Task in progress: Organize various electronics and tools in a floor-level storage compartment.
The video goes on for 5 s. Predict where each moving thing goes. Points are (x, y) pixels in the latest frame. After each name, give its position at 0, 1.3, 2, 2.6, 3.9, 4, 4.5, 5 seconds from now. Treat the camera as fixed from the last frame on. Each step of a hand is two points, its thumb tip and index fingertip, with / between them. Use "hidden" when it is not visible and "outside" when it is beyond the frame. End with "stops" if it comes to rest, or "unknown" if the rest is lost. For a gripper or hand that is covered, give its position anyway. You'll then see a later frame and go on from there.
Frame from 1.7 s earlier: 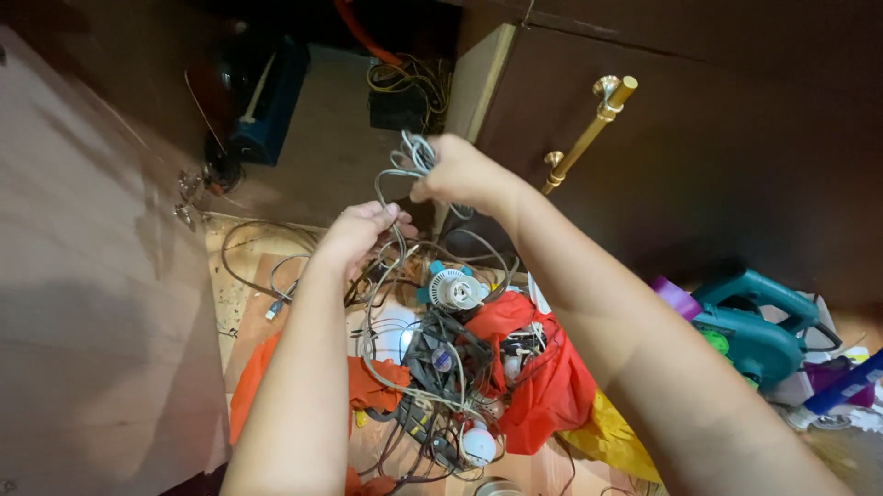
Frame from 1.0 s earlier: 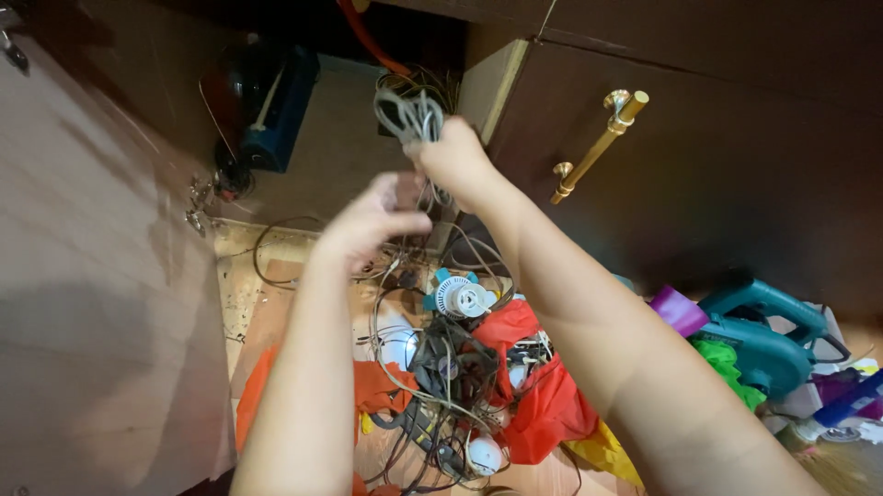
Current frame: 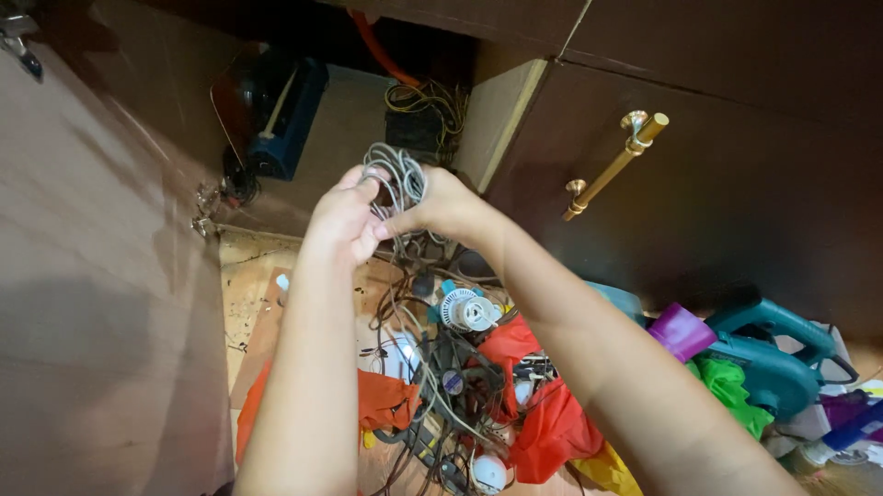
grey coiled cable: (396, 186) (417, 168) (397, 186) (429, 137) (340, 241) (338, 235) (327, 203) (358, 146)
left hand: (366, 169)/(374, 166) (398, 230)/(408, 230) (370, 174)/(368, 171) (416, 254)/(399, 227) (343, 221)/(354, 225) (339, 218)/(350, 221) (335, 189)/(350, 194) (375, 141)/(356, 169)
right hand: (369, 233)/(385, 197) (408, 201)/(416, 178) (378, 224)/(404, 184) (405, 147)/(416, 148) (333, 270)/(353, 212) (332, 264)/(353, 203) (345, 231)/(347, 188) (382, 162)/(384, 154)

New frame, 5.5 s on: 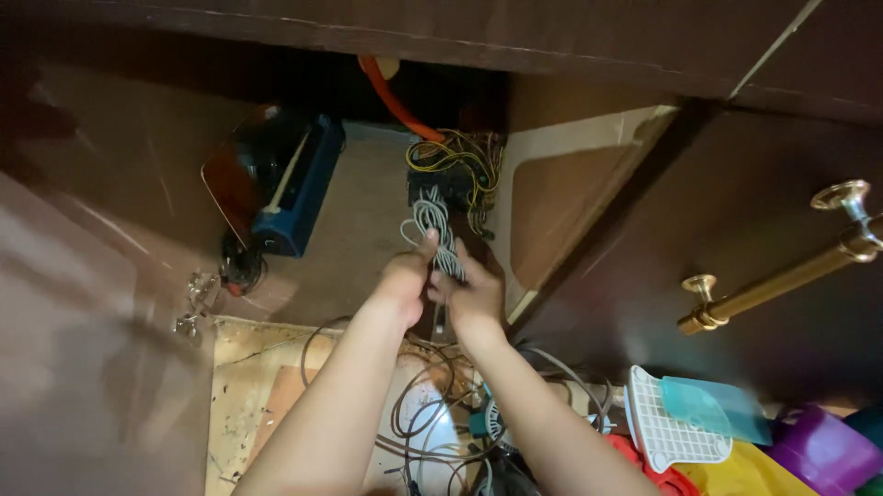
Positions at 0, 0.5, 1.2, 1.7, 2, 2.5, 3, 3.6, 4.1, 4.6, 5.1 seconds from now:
grey coiled cable: (435, 234) (455, 175) (433, 153) (418, 138) stops
white clip fan with yellow tape: (651, 420) (651, 420) (651, 420) (651, 420) (651, 420) (555, 442) (600, 445) (606, 419) (602, 420) (611, 437) (625, 461)
left hand: (436, 223)/(430, 251) (433, 182)/(426, 205) (422, 171)/(423, 185) (449, 247)/(455, 256) (481, 297)/(479, 290) (521, 444)/(511, 420) outside/(590, 451) (637, 492)/(628, 452) (682, 479)/(671, 432) (698, 476)/(665, 428) outside
right hand: (439, 272)/(459, 240) (438, 207)/(462, 194) (457, 172)/(459, 175) (458, 269)/(463, 251) (488, 319)/(481, 289) (569, 443)/(555, 442) (704, 477)/(690, 463) (732, 439)/(722, 415) (777, 464)/(759, 445) outside/(704, 445) outside/(720, 494)

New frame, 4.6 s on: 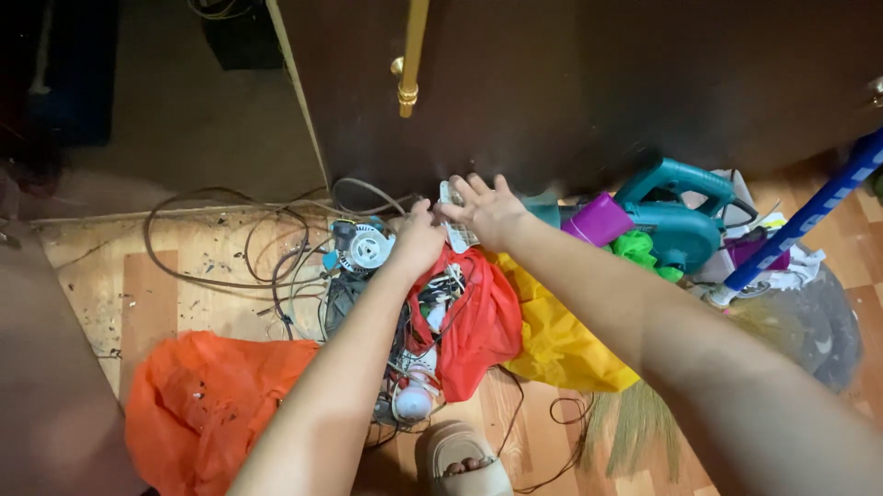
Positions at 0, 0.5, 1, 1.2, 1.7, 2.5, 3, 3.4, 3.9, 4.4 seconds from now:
white clip fan with yellow tape: (414, 237) (414, 247) (410, 251) (384, 247) (334, 257) (299, 237) (276, 224) (204, 227) (157, 212) (114, 208)
tangle of dark cables and computer fan: (348, 306) (348, 306) (361, 352) (352, 351) (329, 346) (305, 348) (273, 371) (242, 392) stops
left hand: (443, 232)/(427, 209) (424, 279)/(416, 267) (366, 244)/(347, 221) (381, 270)/(352, 223) (286, 232)/(272, 208) (164, 280)/(150, 275) (198, 298)/(224, 295) (154, 201)/(141, 222) (183, 189)/(169, 174) (99, 191)/(113, 182)
right hand: (490, 248)/(442, 208) (482, 273)/(440, 231) (452, 286)/(426, 238) (423, 281)/(402, 229) (371, 297)/(357, 241) (333, 273)/(333, 219) (305, 266)/(315, 205) (259, 243)/(263, 186) (164, 216)/(182, 168) (293, 272)/(307, 278)

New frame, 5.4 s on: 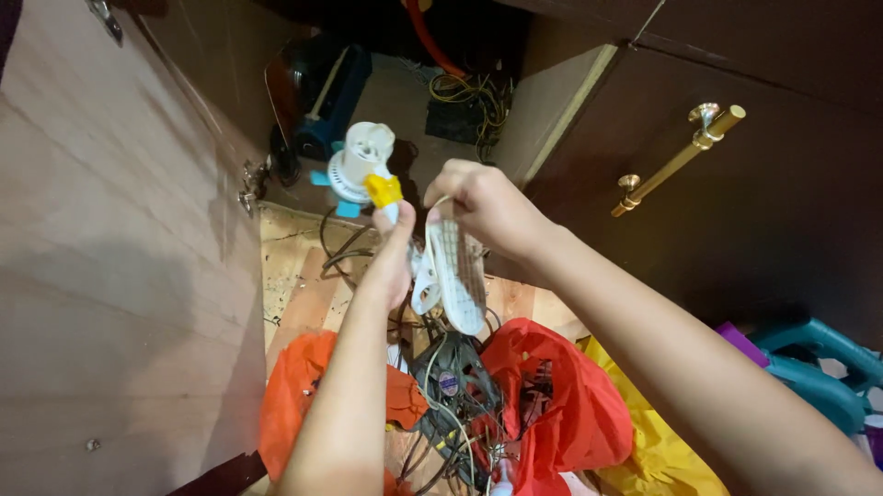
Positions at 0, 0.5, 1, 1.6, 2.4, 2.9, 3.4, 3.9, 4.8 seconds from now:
white clip fan with yellow tape: (413, 234) (433, 246) (409, 224) (420, 218) (385, 142) (386, 147) (370, 109) (387, 111) (387, 111)
left hand: (403, 192)/(383, 205) (440, 228)/(405, 205) (401, 187)/(364, 197) (407, 181)/(380, 163) (364, 163)/(336, 168) (362, 191)/(363, 193) (366, 172)/(354, 176) (372, 181)/(357, 179) (510, 264)/(510, 245)
right hand: (427, 217)/(432, 214) (444, 224)/(441, 217) (459, 238)/(448, 229) (443, 257)/(434, 235) (375, 168)/(380, 164) (383, 166)/(400, 169) (376, 140)/(373, 144) (378, 169)/(389, 147) (523, 282)/(514, 273)

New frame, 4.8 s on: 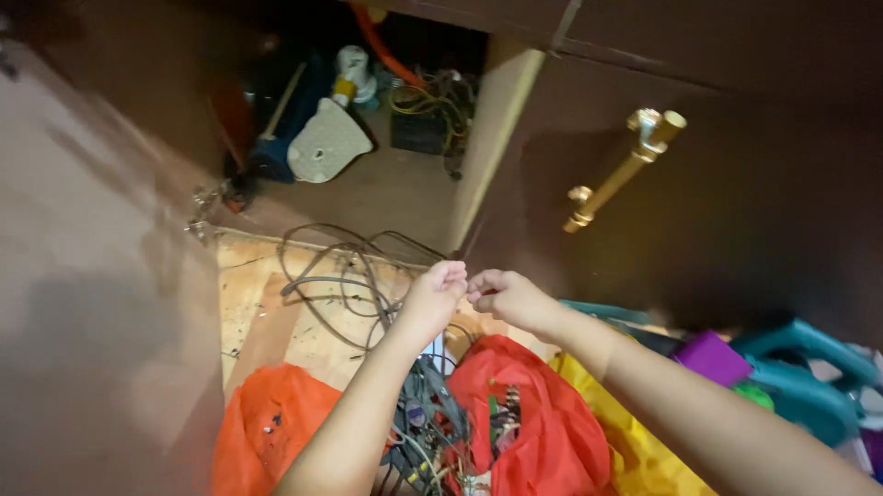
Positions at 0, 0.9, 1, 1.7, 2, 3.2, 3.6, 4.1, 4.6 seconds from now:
teal electric blower: (800, 393) (800, 393) (800, 393) (840, 408) (868, 403) (745, 361) (706, 360) (604, 336) (427, 368)
purple plastic cup: (712, 360) (741, 378) (744, 380) outside stops
red fabric bag: (527, 417) (545, 431) (551, 431) (510, 489) stops
left hand: (462, 287)/(463, 267) (556, 392)/(548, 364) (559, 394)/(552, 366) (602, 395)/(607, 348) (641, 380)/(627, 363) (623, 406)/(612, 388) (578, 383)/(569, 357) (461, 336)/(469, 293) (444, 286)/(402, 312)
right hand: (475, 306)/(467, 296) (708, 362)/(694, 344) (697, 365)/(687, 343) (763, 368)/(760, 363) (775, 383)/(753, 355) (674, 388)/(663, 361) (716, 324)/(699, 284) (633, 312)/(633, 275) (467, 348)/(467, 324)

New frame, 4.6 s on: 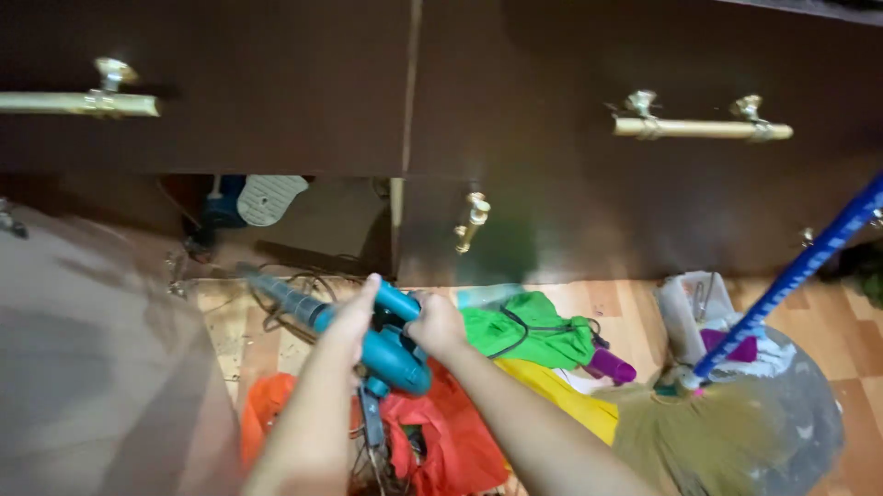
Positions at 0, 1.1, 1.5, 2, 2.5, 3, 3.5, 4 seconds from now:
teal electric blower: (375, 347) (310, 305) (310, 306) (310, 303) (319, 298) (325, 293) (335, 291) (335, 291)
green fabric bag: (527, 331) (527, 331) (527, 331) (527, 331) (527, 331) (500, 330) (477, 327) (477, 327)
left hand: (381, 278)/(353, 307) (381, 288)/(334, 297) (374, 286)/(317, 296) (376, 287)/(322, 289) (392, 279)/(340, 280) (397, 270)/(352, 259) (409, 253)/(390, 227) (369, 199)/(370, 203)
right hand: (412, 327)/(410, 307) (402, 317)/(382, 299) (500, 323)/(498, 314) (527, 317)/(525, 312) (513, 300)/(519, 297) (474, 276)/(485, 281) (384, 209)/(397, 230) (372, 196)/(376, 196)

